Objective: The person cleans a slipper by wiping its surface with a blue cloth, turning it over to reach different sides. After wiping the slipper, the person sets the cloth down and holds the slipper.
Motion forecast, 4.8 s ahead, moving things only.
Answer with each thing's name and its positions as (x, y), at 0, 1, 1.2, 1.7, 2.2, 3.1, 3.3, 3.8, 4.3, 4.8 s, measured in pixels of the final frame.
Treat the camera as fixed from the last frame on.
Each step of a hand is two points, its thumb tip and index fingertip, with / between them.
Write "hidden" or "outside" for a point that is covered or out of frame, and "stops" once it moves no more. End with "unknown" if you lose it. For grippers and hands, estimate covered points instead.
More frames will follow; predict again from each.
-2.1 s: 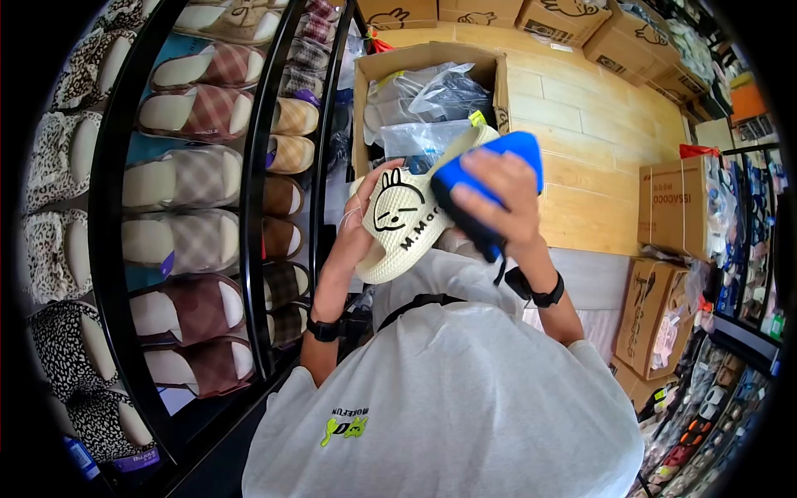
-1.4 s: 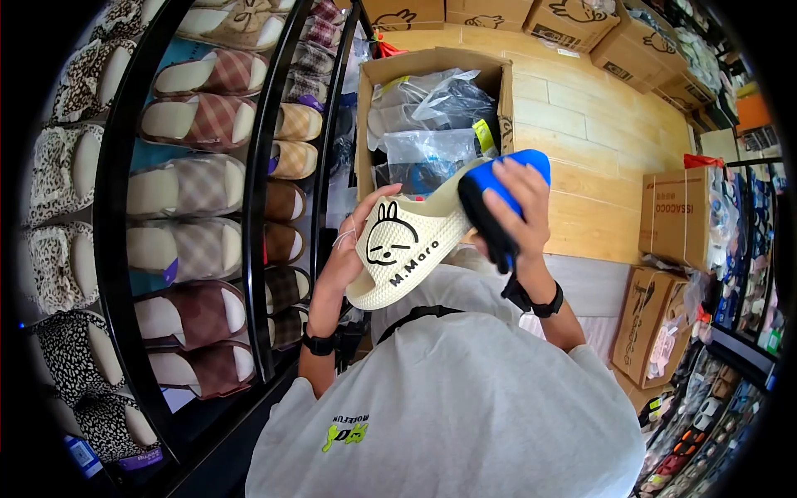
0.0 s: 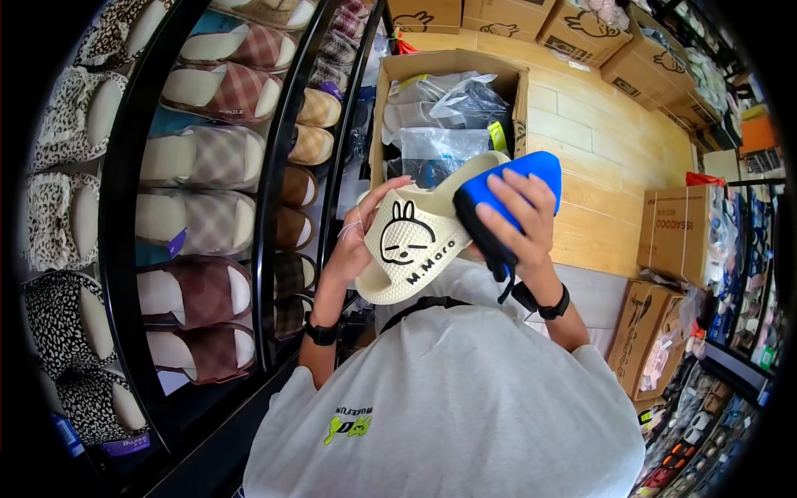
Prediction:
cream rabbit-print slippers: (427, 229) (436, 221) (435, 221) (437, 218) (431, 211) (433, 203) (441, 208) (437, 204) (434, 204) (426, 205)
blue cloth with black edging: (507, 207) (513, 199) (520, 195) (501, 216) (492, 218) (494, 211) (511, 202) (498, 217) (491, 226) (486, 214)
left hand: (405, 223)/(404, 173) (414, 216)/(414, 168) (413, 216)/(413, 166) (414, 214)/(413, 163) (412, 207)/(407, 155) (412, 203)/(407, 153) (417, 201)/(412, 152) (418, 199)/(412, 152) (414, 205)/(411, 156) (402, 205)/(397, 158)
right hand: (464, 239)/(475, 199) (479, 228)/(493, 181) (483, 212)/(504, 166) (459, 244)/(466, 209) (452, 251)/(452, 223) (461, 235)/(460, 208) (470, 220)/(483, 179) (460, 246)/(461, 214) (467, 243)/(450, 234) (463, 235)/(454, 210)

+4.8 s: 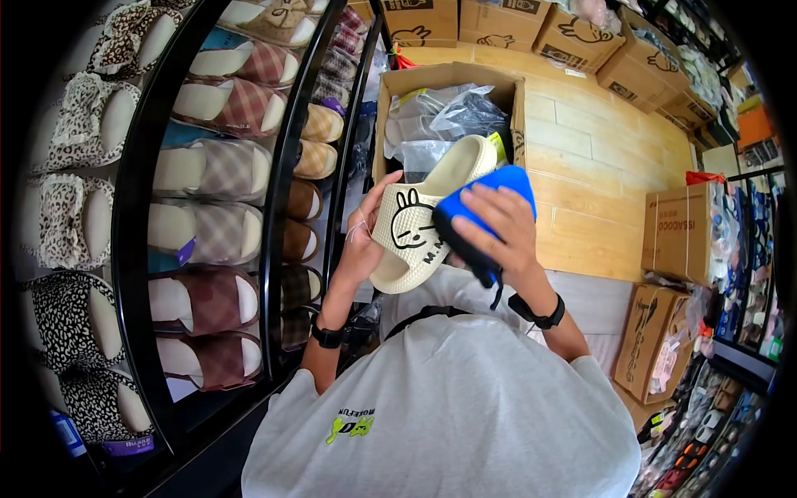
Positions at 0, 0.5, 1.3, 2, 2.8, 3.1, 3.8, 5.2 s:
blue cloth with black edging: (484, 218) (492, 200) (491, 199) (458, 238) (457, 235) (471, 222) (457, 242) (480, 214)
right hand: (464, 239)/(453, 214) (465, 212)/(476, 175) (468, 210)/(477, 169) (441, 263)/(417, 250) (436, 261)/(414, 240) (452, 243)/(431, 224) (442, 269)/(412, 253) (447, 245)/(441, 209)

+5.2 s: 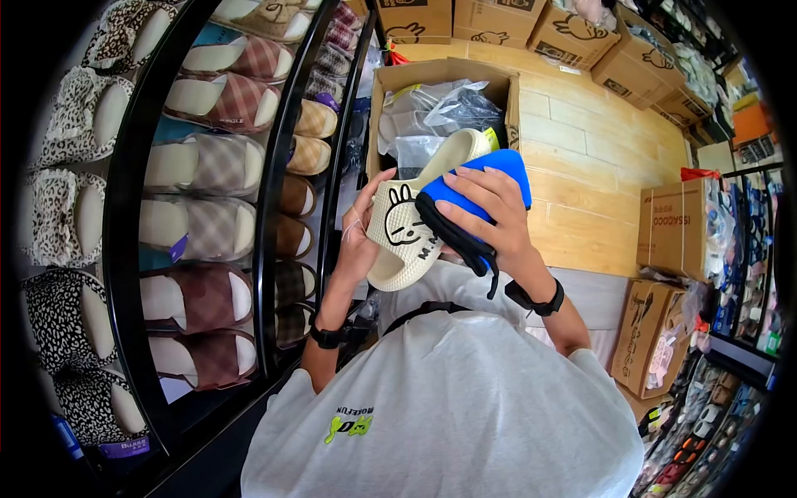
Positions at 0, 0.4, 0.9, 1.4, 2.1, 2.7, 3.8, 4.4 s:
cream rabbit-print slippers: (416, 212) (419, 212) (425, 216) (433, 217) (442, 226) (441, 217) (478, 194) (459, 187)
blue cloth with black edging: (476, 205) (477, 206) (482, 198) (498, 194) (525, 181) (523, 172) (532, 213) (535, 174)
left hand: (391, 200)/(391, 167) (404, 211)/(404, 166) (398, 211)/(398, 166) (408, 216)/(409, 167) (420, 225)/(415, 176) (414, 205)/(421, 168) (466, 175)/(488, 152) (445, 163)/(460, 151)
right hand: (442, 238)/(436, 200) (457, 238)/(438, 212) (450, 228)/(446, 188) (465, 212)/(475, 173) (542, 163)/(522, 148) (562, 146)/(522, 129) (571, 185)/(540, 172) (561, 134)/(520, 133)

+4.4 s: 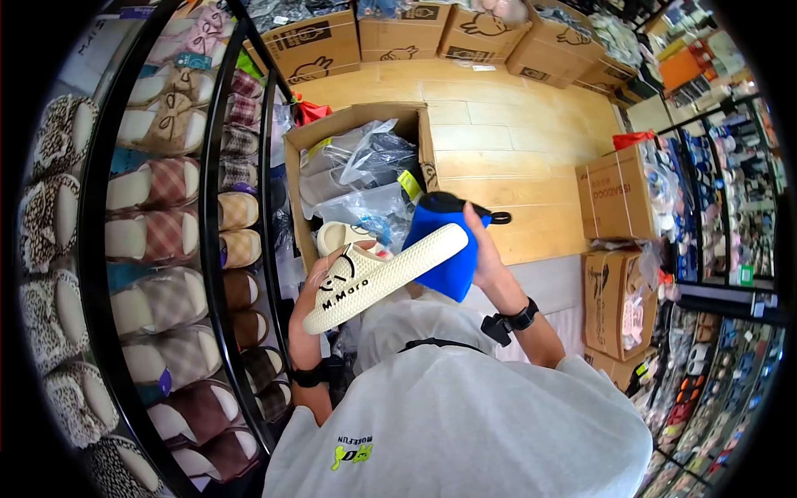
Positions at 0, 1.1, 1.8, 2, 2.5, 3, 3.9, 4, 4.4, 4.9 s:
cream rabbit-print slippers: (376, 279) (351, 279) (336, 269) (336, 282) (334, 282) (328, 283) (318, 272) (327, 270) stops
blue cloth with black edging: (446, 244) (393, 268) (359, 309) (365, 288) (355, 290) (349, 293) (336, 305) (332, 320) (336, 308) (341, 311)
left hand: (357, 263)/(370, 241) (330, 275)/(324, 234) (321, 275)/(309, 235) (319, 278)/(309, 239) (319, 285)/(308, 242) (317, 287)/(307, 244) (311, 283)/(305, 241) (310, 274)/(305, 239) (306, 271)/(303, 239) (313, 284)/(308, 242)
right hand: (465, 200)/(426, 203) (364, 293)/(354, 258) (353, 326)/(325, 322) (340, 308)/(328, 272) (333, 309)/(320, 273) (331, 313)/(312, 280) (330, 327)/(299, 311) (333, 344)/(300, 343) (338, 330)/(301, 321) (340, 328)/(308, 322)

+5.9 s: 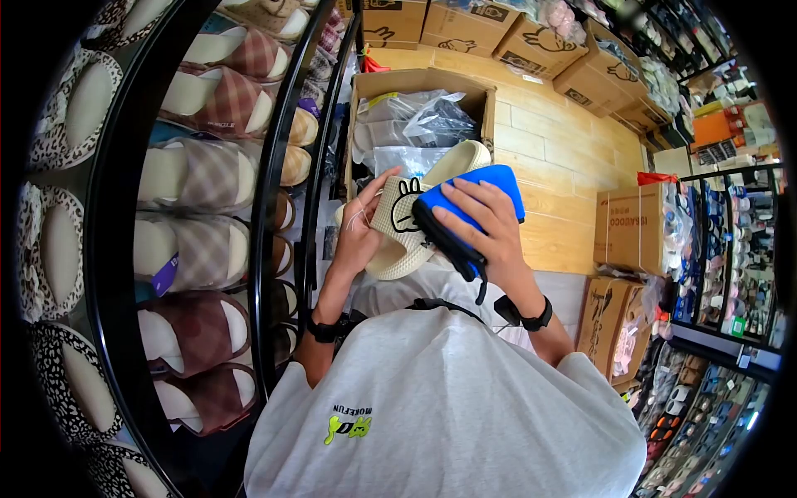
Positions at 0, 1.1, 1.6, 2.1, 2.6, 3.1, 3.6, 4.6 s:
cream rabbit-print slippers: (410, 212) (401, 203) (398, 212) (392, 209) (405, 201) (393, 209) (397, 206) (414, 201)
blue cloth with black edging: (468, 214) (447, 224) (457, 210) (452, 219) (439, 234) (457, 214) (462, 213) (464, 223)
left hand: (396, 213)/(400, 163) (393, 211)/(394, 164) (388, 212)/(393, 165) (388, 213)/(392, 165) (396, 207)/(396, 165) (396, 196)/(400, 165) (401, 194)/(403, 160) (405, 202)/(414, 162)
right hand: (454, 233)/(435, 205) (437, 253)/(409, 230) (443, 232)/(418, 206) (438, 244)/(407, 218) (431, 263)/(397, 246) (441, 242)/(414, 212) (442, 238)/(420, 207) (453, 251)/(424, 227)

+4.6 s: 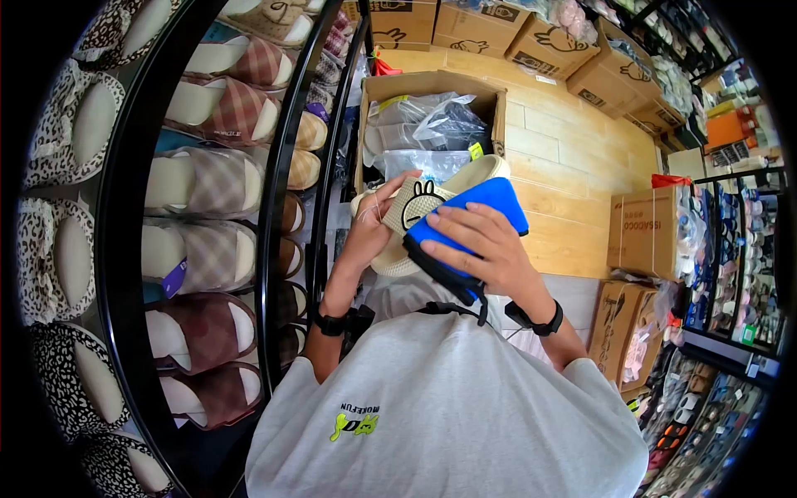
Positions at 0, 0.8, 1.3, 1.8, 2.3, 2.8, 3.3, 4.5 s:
cream rabbit-print slippers: (418, 207) (416, 231) (401, 230) (392, 218) (396, 228) (400, 210) (401, 224) (398, 229)
blue cloth with black edging: (464, 232) (483, 219) (465, 223) (448, 230) (457, 221) (446, 237) (461, 223) (459, 230)
left hand: (409, 208)/(418, 168) (402, 223)/(421, 180) (400, 223)/(410, 181) (398, 210)/(406, 184) (402, 222)/(407, 182) (401, 214)/(408, 179) (405, 219)/(411, 178) (395, 214)/(404, 187)
right hand: (454, 259)/(424, 235) (448, 243)/(446, 199) (437, 250)/(423, 214) (437, 252)/(403, 228) (444, 241)/(415, 214) (433, 260)/(398, 240) (449, 242)/(419, 219) (447, 247)/(423, 221)

